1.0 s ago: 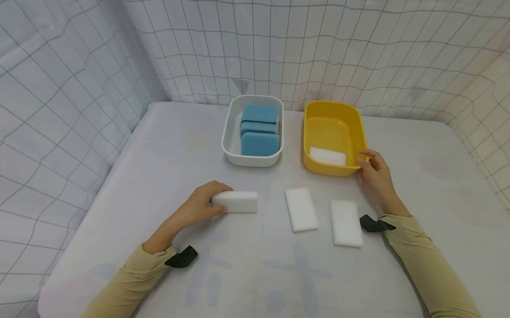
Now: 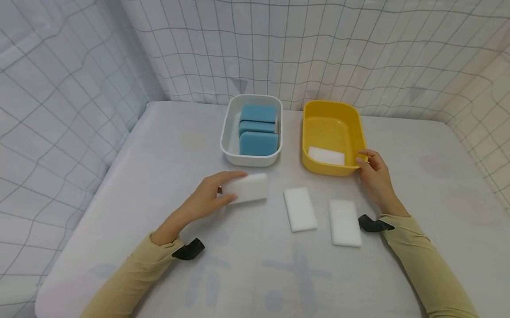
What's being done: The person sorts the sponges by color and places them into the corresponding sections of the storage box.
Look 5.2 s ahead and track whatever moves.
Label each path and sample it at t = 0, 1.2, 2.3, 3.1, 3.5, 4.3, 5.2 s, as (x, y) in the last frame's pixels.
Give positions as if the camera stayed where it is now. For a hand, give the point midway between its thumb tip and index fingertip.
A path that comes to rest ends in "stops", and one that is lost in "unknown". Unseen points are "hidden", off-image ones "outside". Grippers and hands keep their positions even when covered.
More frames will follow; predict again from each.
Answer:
white sponge: (245, 188) (288, 165) (314, 148) (328, 147) (334, 150) (335, 154) (329, 152)
left hand: (233, 186) (276, 160) (300, 144) (316, 142) (322, 145) (321, 150) (320, 149)

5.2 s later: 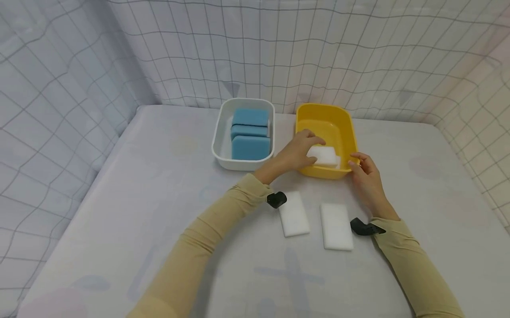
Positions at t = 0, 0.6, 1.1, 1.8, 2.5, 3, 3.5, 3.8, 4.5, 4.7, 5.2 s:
left hand: (312, 152) (308, 156) (306, 162) (298, 177) (290, 194) (288, 208) (284, 216) stops

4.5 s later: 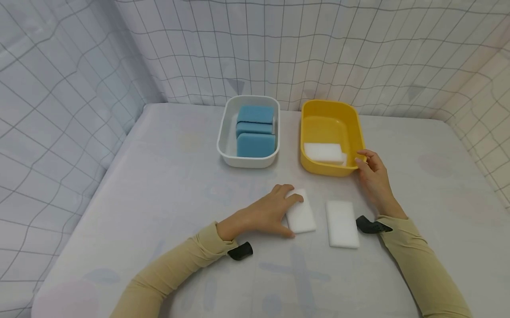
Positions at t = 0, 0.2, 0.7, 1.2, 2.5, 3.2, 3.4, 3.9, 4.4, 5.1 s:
white sponge: (300, 211) (301, 211) (301, 211) (300, 210) (304, 189) (314, 175) (315, 174) (316, 168) (318, 162) (325, 150)
left hand: (290, 217) (290, 217) (290, 216) (290, 215) (292, 195) (303, 180) (305, 177) (305, 172) (306, 166) (313, 154)

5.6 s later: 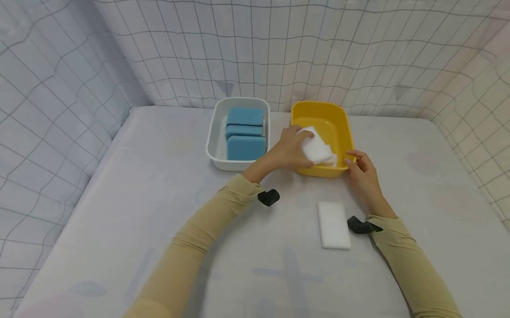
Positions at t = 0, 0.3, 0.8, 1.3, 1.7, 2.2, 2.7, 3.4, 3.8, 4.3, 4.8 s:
left hand: (305, 150) (304, 149) (305, 144) (305, 142) (300, 139) (301, 141) (299, 143) (299, 154) (303, 167) (307, 176) (312, 190)

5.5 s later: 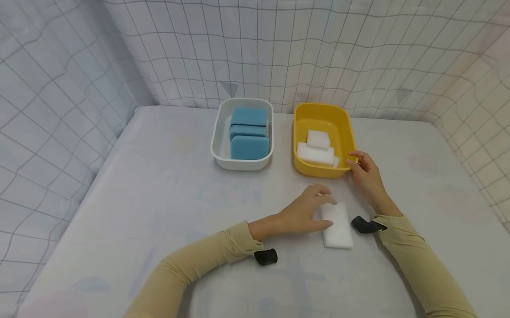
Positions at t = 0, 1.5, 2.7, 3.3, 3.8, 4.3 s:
white sponge: (336, 225) (337, 225) (336, 224) (336, 218) (333, 198) (330, 185)
left hand: (324, 213) (322, 232) (322, 228) (321, 222) (318, 203) (315, 190)

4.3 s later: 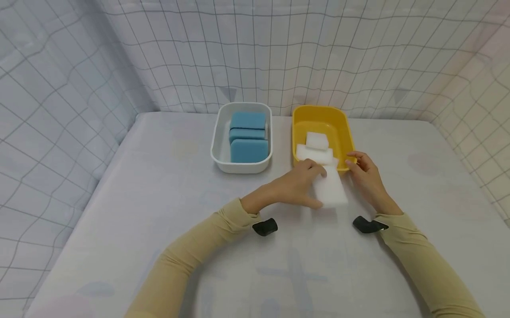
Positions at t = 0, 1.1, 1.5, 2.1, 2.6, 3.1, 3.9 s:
white sponge: (329, 185) (329, 162) (328, 159) (327, 155) (324, 149) (323, 150) (318, 151)
left hand: (314, 190) (315, 165) (313, 161) (314, 157) (313, 153) (313, 153) (307, 154)

